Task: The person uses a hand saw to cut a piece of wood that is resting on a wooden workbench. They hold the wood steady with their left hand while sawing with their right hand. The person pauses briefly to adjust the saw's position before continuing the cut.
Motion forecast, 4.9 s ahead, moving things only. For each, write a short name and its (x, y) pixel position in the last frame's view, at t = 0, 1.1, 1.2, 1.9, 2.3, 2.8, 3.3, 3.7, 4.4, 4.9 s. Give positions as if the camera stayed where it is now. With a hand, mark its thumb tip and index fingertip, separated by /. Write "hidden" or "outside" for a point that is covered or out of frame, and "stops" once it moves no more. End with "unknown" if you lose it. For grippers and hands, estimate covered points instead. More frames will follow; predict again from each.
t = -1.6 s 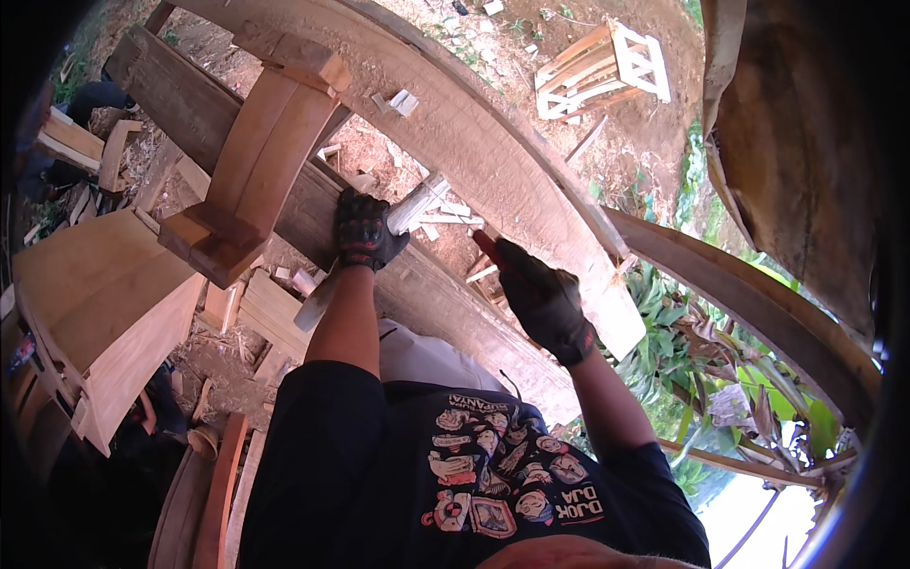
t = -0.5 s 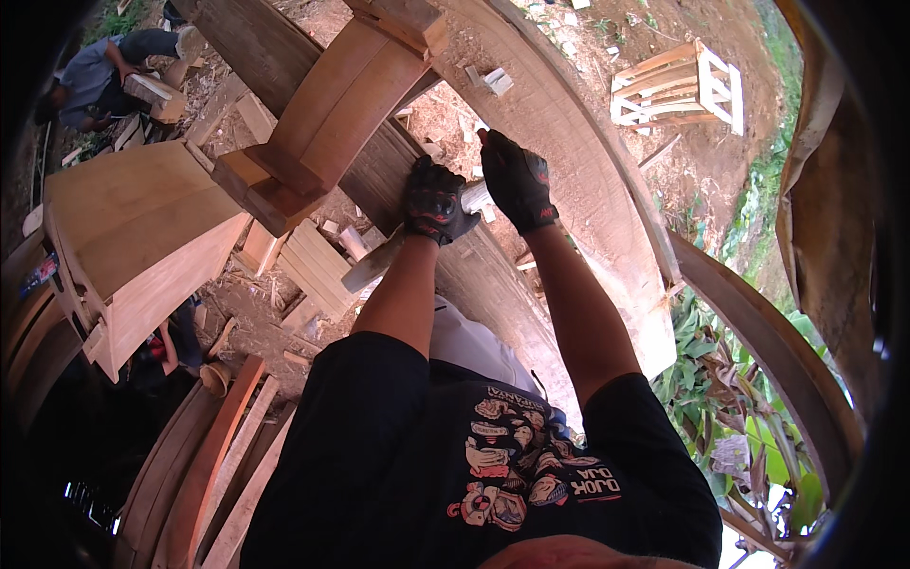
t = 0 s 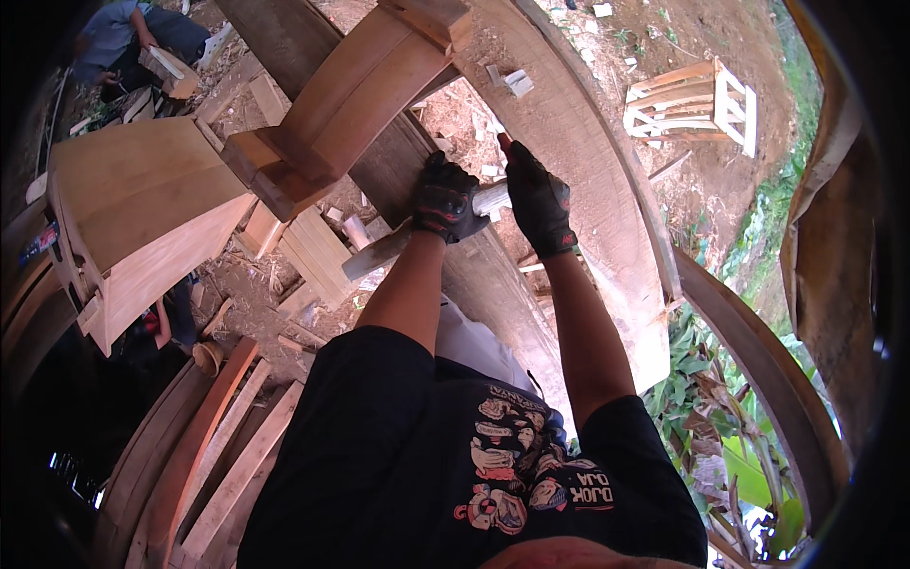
hand saw with red handle: (502, 137) (521, 160) (536, 190) (550, 239) (501, 141) (487, 129) (539, 196) (571, 259) (493, 128) (503, 146)
right hand: (513, 169)/(504, 141) (555, 212)/(554, 188) (568, 250)/(567, 224) (583, 309)/(581, 275) (509, 166)/(505, 145) (508, 128)/(510, 123) (571, 258)/(570, 234) (601, 333)/(601, 305) (498, 142)/(496, 128) (531, 161)/(529, 151)

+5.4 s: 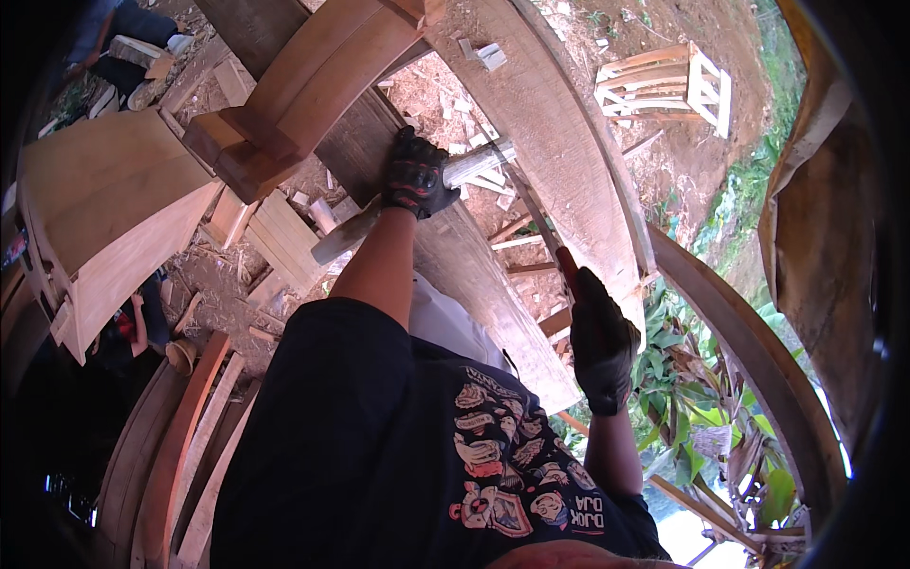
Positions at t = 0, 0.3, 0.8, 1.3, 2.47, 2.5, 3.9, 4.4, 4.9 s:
hand saw with red handle: (540, 220) (523, 204) (460, 101) (473, 109) (496, 159) (496, 157) (478, 101) (524, 172) (552, 256)
right hand: (579, 306)/(577, 278) (557, 271)/(549, 234) (476, 113)/(472, 108) (509, 131)/(499, 115) (516, 219)/(509, 183) (513, 212)/(506, 175) (494, 123)/(493, 104) (549, 231)/(559, 200) (582, 332)/(588, 304)

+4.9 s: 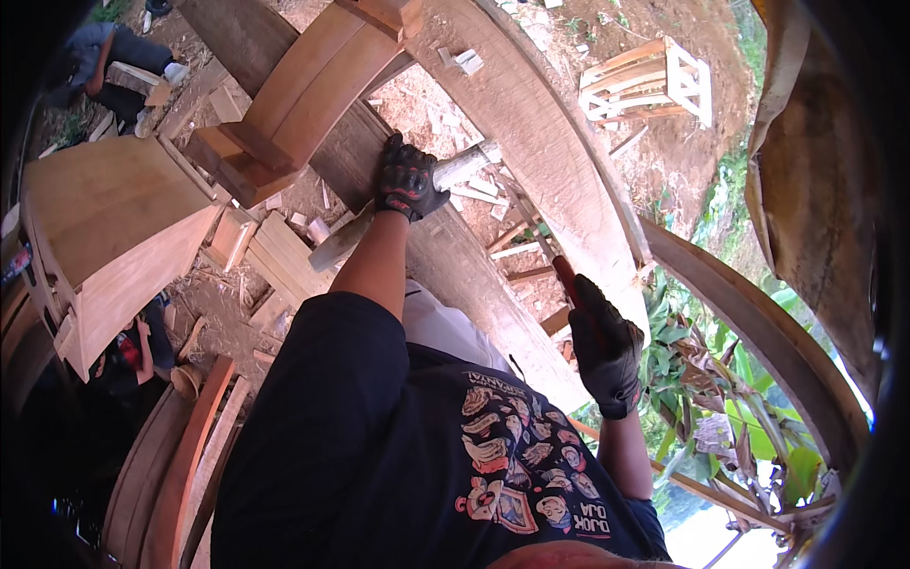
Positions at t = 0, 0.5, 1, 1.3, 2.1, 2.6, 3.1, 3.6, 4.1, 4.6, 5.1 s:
hand saw with red handle: (540, 239) (491, 163) (475, 145) (484, 157) (495, 177) (471, 130) (532, 241) (540, 332) (523, 351) (505, 333) (504, 362)
pale narrow wooden stick: (401, 202) (401, 207) (399, 204) (401, 201) (398, 202) (396, 209) (394, 206) (398, 186) (345, 189) (341, 204) (321, 212)
left hand: (446, 188)/(428, 165) (445, 190)/(425, 165) (442, 195)/(424, 171) (440, 194)/(423, 171) (445, 187)/(426, 164) (446, 189)/(430, 165) (440, 186)/(424, 169) (437, 175)/(416, 157) (390, 182)/(370, 147) (378, 194)/(359, 166) (358, 216)/(334, 187)
right hand: (578, 312)/(580, 282) (518, 211)/(508, 176) (489, 180)/(484, 153) (504, 199)/(495, 170) (513, 238)/(518, 198) (473, 151)/(479, 136) (553, 290)/(560, 270) (533, 371)/(548, 358) (511, 379)/(531, 364) (511, 375)/(529, 359) (496, 407)/(515, 390)

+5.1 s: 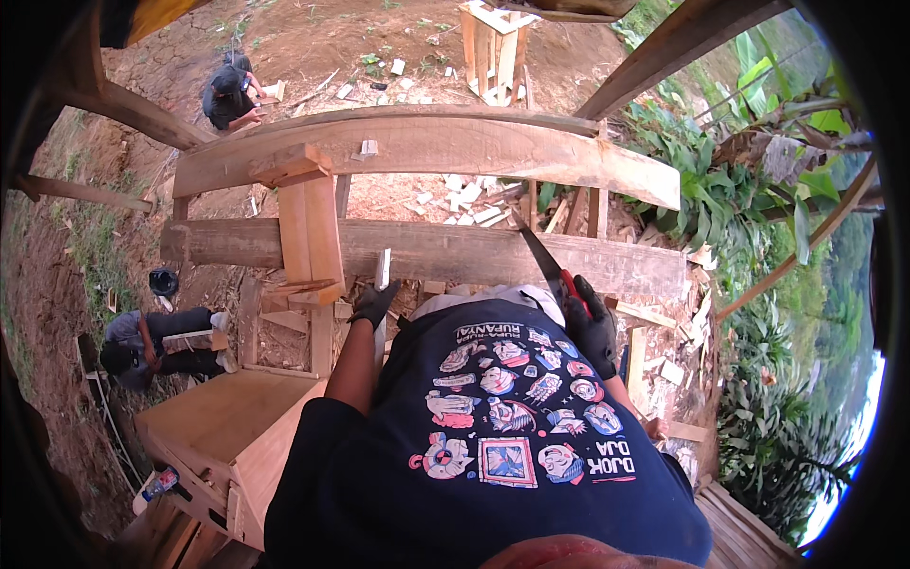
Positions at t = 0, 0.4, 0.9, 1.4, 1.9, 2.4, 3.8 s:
hand saw with red handle: (547, 265) (553, 262) (550, 257) (554, 256) (552, 251) (555, 250) (548, 246)
pale narrow wooden stick: (380, 303) (393, 283) (394, 287) (389, 272) (402, 230) (405, 229) hidden
left hand: (401, 284)/(376, 285) (413, 272)/(391, 274) (407, 299)/(390, 279) (404, 267)/(382, 256) (415, 215)/(398, 204) (411, 230)/(384, 207) unknown
right hand: (574, 297)/(581, 279) (579, 288)/(582, 272) (578, 281)/(579, 265) (588, 275)/(587, 259) (583, 264)/(582, 253) (591, 262)/(588, 252) (574, 261)/(572, 250)

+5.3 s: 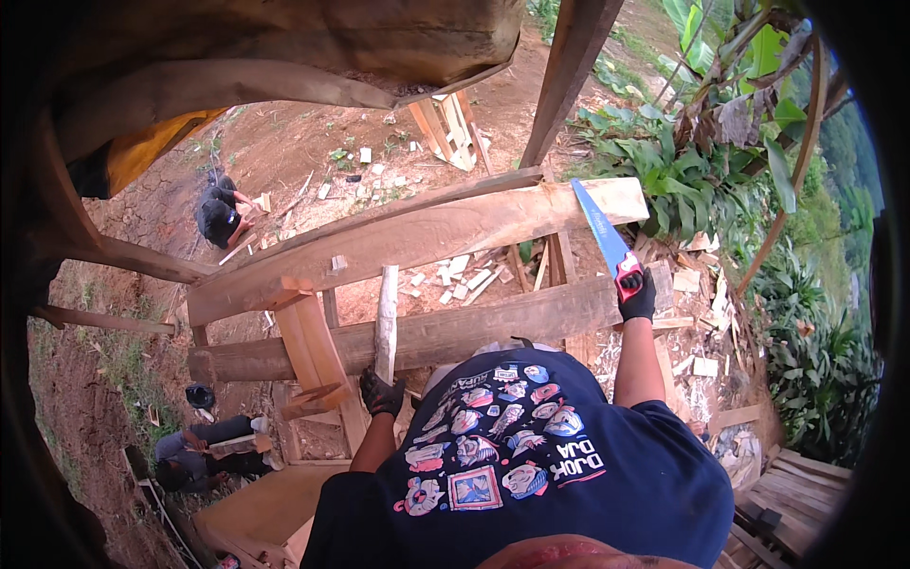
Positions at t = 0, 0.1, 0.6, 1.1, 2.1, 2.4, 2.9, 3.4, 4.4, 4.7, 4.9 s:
hand saw with red handle: (609, 242) (610, 240) (590, 251) (522, 293) (592, 243) (570, 233) (581, 267) (579, 252) stops
left hand: (400, 383)/(362, 369) (396, 394)/(359, 382) (412, 402)/(378, 395) (418, 385)/(386, 375) (419, 390)/(392, 382) (422, 393)/(400, 390) (421, 403)/(402, 408) (416, 408)/(401, 415) (429, 434)/(418, 440) stops
right hand: (643, 263)/(637, 274) (645, 267)/(642, 282) (619, 277)/(619, 294) (568, 295)/(558, 292) (618, 267)/(617, 277) (574, 276)/(579, 256) (592, 313)/(594, 305) (578, 257)/(589, 257) (527, 198)/(535, 186) (535, 191)/(536, 189) (533, 191)/(532, 190)

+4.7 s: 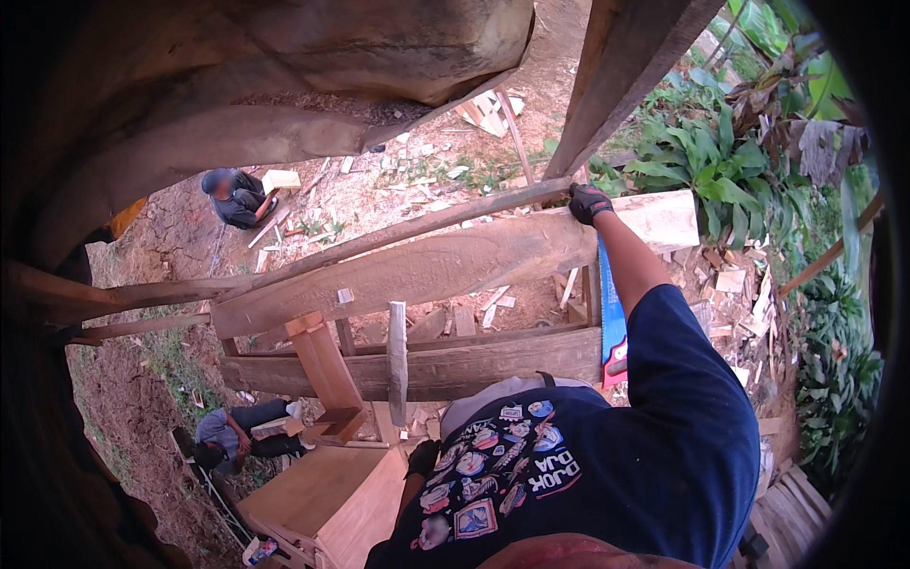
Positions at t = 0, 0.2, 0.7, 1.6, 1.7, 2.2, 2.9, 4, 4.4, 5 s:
right hand: (574, 202)/(576, 196) (571, 203)/(571, 198) (481, 270)/(486, 261) (590, 220)/(604, 202) (580, 218)/(593, 201) (579, 212)/(583, 213) (579, 213)/(599, 197) (516, 234)/(526, 216) (500, 248)/(498, 219) (582, 212)/(608, 193)

